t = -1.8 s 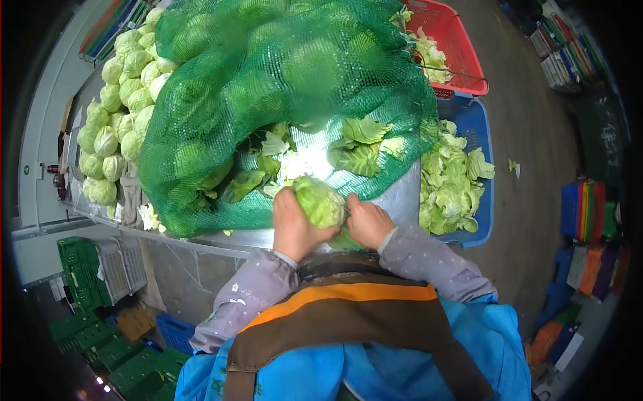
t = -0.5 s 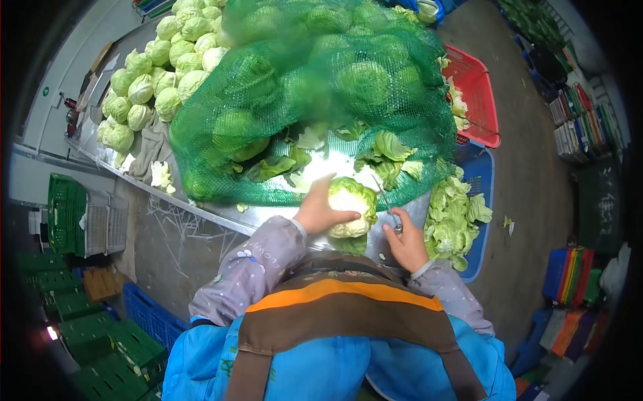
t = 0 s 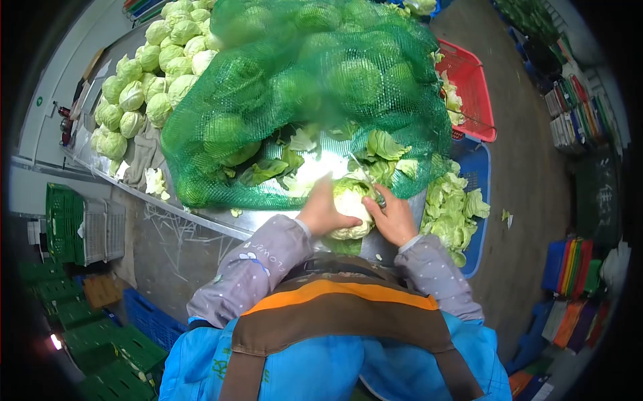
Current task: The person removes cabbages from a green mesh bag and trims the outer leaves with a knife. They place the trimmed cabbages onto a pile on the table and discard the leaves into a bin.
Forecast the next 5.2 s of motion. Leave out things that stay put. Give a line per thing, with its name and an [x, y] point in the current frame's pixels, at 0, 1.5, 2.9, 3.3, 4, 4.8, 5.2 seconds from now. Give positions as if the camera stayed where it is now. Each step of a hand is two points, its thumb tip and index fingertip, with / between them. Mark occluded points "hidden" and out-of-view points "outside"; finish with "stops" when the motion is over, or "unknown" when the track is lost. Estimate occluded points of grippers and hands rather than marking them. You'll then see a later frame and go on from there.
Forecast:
pale green cabbage: [351, 210] [364, 218] [365, 208] [365, 210] [358, 214] [361, 204] [344, 217]
curved knife: [372, 186] [385, 193] hidden [379, 178] [394, 189] [381, 190] [372, 175]
left hand: [358, 223]/[330, 170] [365, 245]/[340, 188] [370, 233]/[348, 189] [372, 236]/[348, 186] [298, 212]/[285, 203] [373, 224]/[345, 178] [338, 243]/[333, 189]
right hand: [374, 194]/[376, 182] [382, 201]/[388, 197] [384, 202]/[386, 183] [378, 183]/[381, 178] [371, 218]/[381, 190] [382, 200]/[392, 180] [380, 190]/[381, 179]

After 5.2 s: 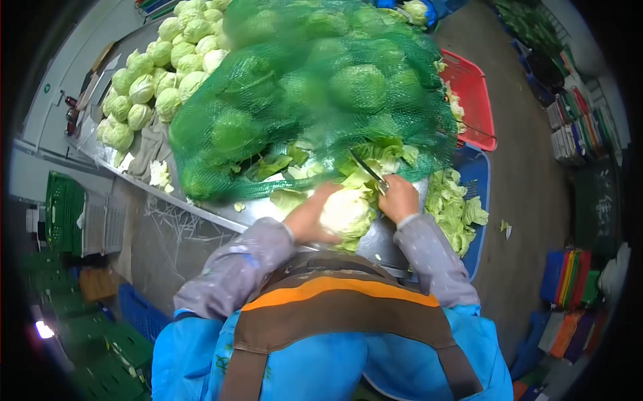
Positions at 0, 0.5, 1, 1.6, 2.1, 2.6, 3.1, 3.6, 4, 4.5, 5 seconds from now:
pale green cabbage: [346, 214] [334, 206] [308, 157] [340, 200] [350, 203] [345, 212] [330, 206] [332, 209] [322, 189] [322, 188] [344, 204]
curved knife: [374, 175] [392, 167] [344, 273] [394, 187] [365, 191] [365, 179] [404, 161] [390, 159] [391, 141] [384, 194] [433, 155]
left hand: [339, 239]/[336, 186] [341, 233]/[316, 187] [276, 159]/[315, 155] [350, 227]/[321, 172] [361, 225]/[331, 179] [346, 238]/[335, 176] [337, 231]/[317, 180] [325, 238]/[320, 178] [304, 212]/[318, 164] [301, 171]/[324, 177] [324, 193]/[346, 177]
right hand: [381, 190]/[382, 180] [395, 184]/[400, 173] [335, 279]/[329, 242] [372, 211]/[371, 195] [369, 204]/[373, 193] [374, 196]/[379, 194] [396, 187]/[398, 191] [377, 189]/[377, 150] [364, 194]/[368, 174] [364, 196]/[370, 180] [393, 199]/[374, 162]

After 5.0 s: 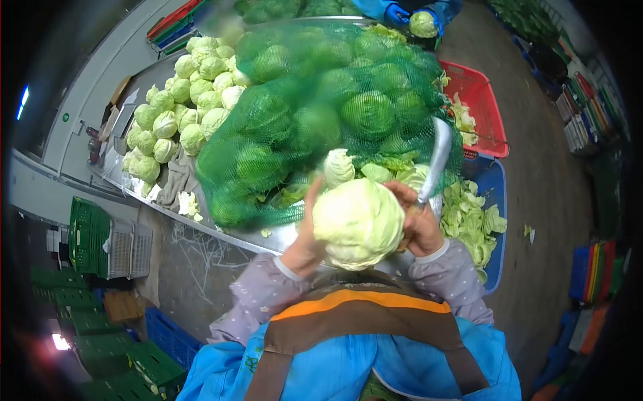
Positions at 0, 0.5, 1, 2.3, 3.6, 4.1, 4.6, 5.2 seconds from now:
pale green cabbage: [358, 224] [368, 224] [372, 222] [341, 208] [353, 205] [369, 214] [341, 218] [290, 204]
curved knife: [433, 172] [397, 223] [394, 209] [395, 223] [404, 173] [411, 191] [442, 184] [374, 174]
left hand: [338, 216]/[359, 200] [375, 245]/[357, 198] [380, 242]/[355, 200] [335, 221]/[332, 192] [326, 202]/[370, 228] [323, 212]/[328, 205] [305, 189]/[345, 188] [260, 199]/[297, 189]
right hand: [399, 216]/[383, 184] [393, 239]/[401, 218] [391, 219]/[396, 207] [377, 232]/[380, 207] [388, 236]/[381, 170] [402, 223]/[386, 199] [412, 206]/[408, 197] [350, 210]/[350, 192]

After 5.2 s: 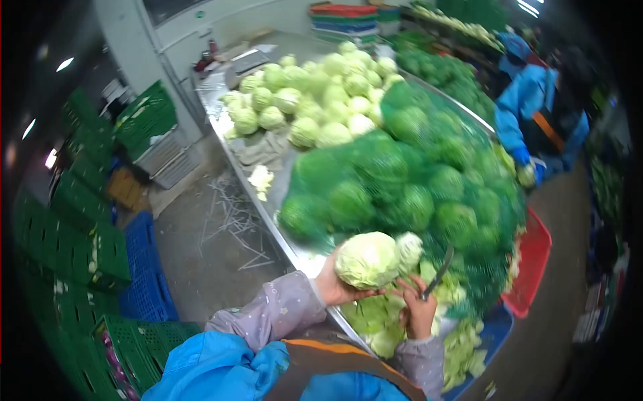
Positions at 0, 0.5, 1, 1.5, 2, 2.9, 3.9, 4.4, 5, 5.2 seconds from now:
pale green cabbage: [368, 261] [258, 111] [253, 83] [273, 62] hidden hidden hidden hidden hidden hidden
curved knife: [436, 279] [406, 269] [378, 264] hidden hidden [444, 299] [430, 318] [422, 357] [418, 343] [415, 349]
leafy green cabbage: hidden hidden hidden hidden hidden [389, 280] [392, 308] [418, 326] [421, 326] [416, 329]
left hand: [344, 237]/[376, 250] [241, 98]/[257, 105] [245, 76]/[243, 84] [279, 79]/[285, 82] [344, 246]/[357, 236] [379, 280]/[385, 245] [386, 330]/[399, 287] [411, 342]/[427, 303] [413, 340]/[429, 303] [409, 344]/[426, 306]
right hand: [402, 293]/[409, 278] [381, 279]/[381, 282] [352, 273]/[353, 280] [366, 287]/[376, 283] [400, 316]/[408, 303] [414, 311]/[422, 303] [402, 331]/[413, 322] [418, 361]/[426, 353] [417, 348]/[422, 345] [411, 355]/[418, 350]

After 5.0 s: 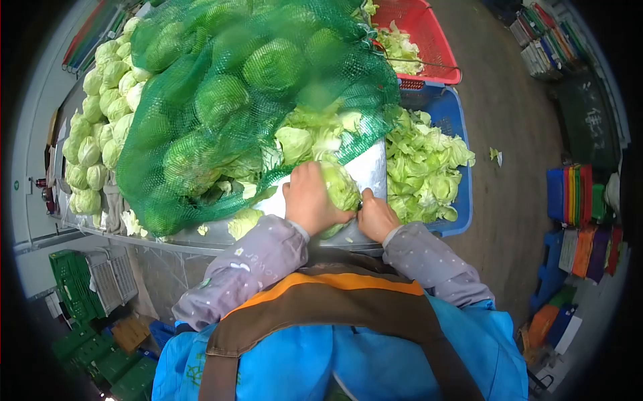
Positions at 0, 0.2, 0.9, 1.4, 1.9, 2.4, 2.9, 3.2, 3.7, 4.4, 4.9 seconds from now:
curved knife: [361, 205] [364, 213] [320, 160] [318, 170] [317, 179] [316, 188] [343, 158] [321, 197] [334, 164] [308, 150] [328, 163]
leafy green cabbage: [335, 194] [331, 204] [310, 205] [328, 168] [285, 200] [304, 201] [301, 208] [301, 214] [310, 205] stops
large green cabbage leaf: hidden hidden hidden hidden [381, 188] [363, 195] stops
left hand: [344, 214]/[316, 167] [343, 223]/[315, 174] [319, 214]/[282, 178] [351, 193]/[326, 161] [300, 214]/[258, 187] [320, 214]/[273, 174] [315, 222]/[264, 191] [312, 229]/[268, 183] [320, 216]/[277, 184] [316, 231]/[276, 182] [325, 219]/[280, 177]
right hand: [365, 211]/[368, 202] [366, 222]/[369, 210] [324, 197]/[334, 175] [356, 170]/[343, 148] [404, 161]/[407, 146] [330, 198]/[335, 176] [333, 167]/[343, 154] [330, 208]/[338, 178] [341, 180]/[339, 175] [302, 155]/[309, 150] [332, 186]/[336, 173]

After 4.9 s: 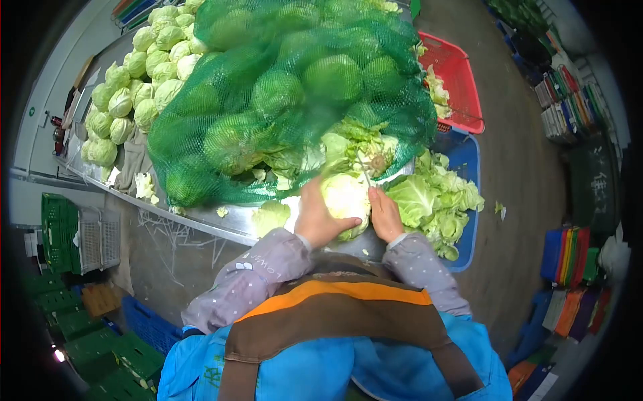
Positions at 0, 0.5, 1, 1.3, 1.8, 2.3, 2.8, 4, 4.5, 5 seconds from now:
curved knife: [366, 175] [361, 186] [384, 169] [362, 196] [356, 201] [364, 195] [370, 190] [354, 207] [365, 182] [358, 184]
leafy green cabbage: [344, 205] [348, 213] [323, 219] [336, 209] [341, 202] [326, 215] [333, 211] [339, 209] [319, 214] [338, 218]
left hand: [357, 222]/[324, 175] [358, 229]/[328, 180] [327, 229]/[292, 207] [335, 235]/[312, 176] [359, 221]/[321, 173] [334, 240]/[307, 189] [330, 215]/[301, 207] [351, 225]/[321, 184] [317, 232]/[305, 189] [342, 243]/[331, 182]
right hand: [367, 196]/[370, 186] [365, 194]/[366, 176] [362, 188]/[375, 168] [346, 212]/[349, 183] [362, 213]/[372, 192] [353, 199]/[365, 188] [348, 223]/[364, 191] [360, 215]/[369, 197] [352, 198]/[357, 195] [343, 217]/[348, 183]

